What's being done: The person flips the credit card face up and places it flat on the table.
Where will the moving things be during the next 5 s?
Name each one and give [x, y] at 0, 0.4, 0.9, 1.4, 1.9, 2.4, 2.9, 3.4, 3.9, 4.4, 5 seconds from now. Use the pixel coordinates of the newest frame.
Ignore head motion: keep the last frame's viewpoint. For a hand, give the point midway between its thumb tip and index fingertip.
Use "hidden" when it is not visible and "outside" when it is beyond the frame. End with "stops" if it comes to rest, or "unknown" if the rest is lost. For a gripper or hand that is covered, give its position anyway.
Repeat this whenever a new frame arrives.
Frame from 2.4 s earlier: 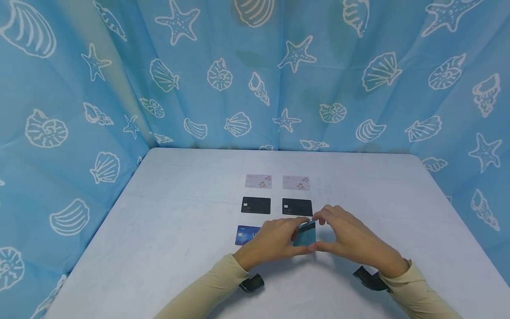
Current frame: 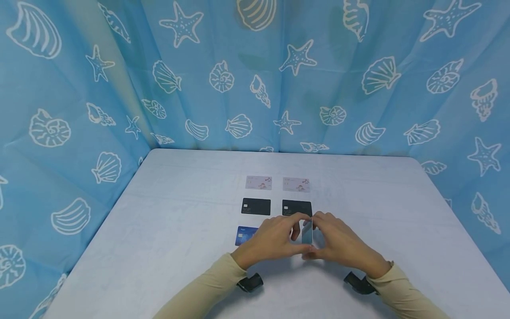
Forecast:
teal VIP card: [308, 232] [307, 232] [306, 229] [306, 228] [306, 227] [305, 227] [303, 229] [301, 233] [300, 237] stops
left hand: [314, 231] [314, 230] [311, 226] [307, 221] [303, 220] [299, 221] [295, 225] [292, 229] [291, 234] [289, 237] [289, 239]
right hand: [306, 240] [306, 238] [307, 235] [310, 233] [313, 231] [316, 231] [315, 233] [313, 236] [312, 238] stops

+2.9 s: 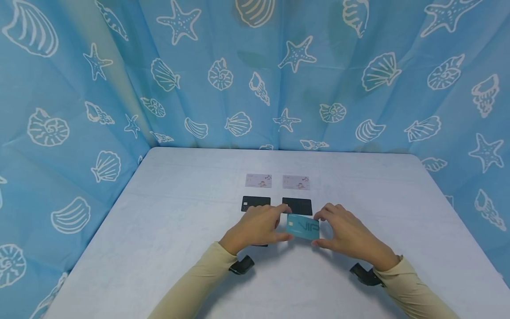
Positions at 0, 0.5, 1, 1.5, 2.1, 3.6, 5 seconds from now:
teal VIP card: [303, 227] [301, 231] [300, 235] [300, 237] stops
left hand: [294, 223] [291, 227] [290, 232] [289, 235] stops

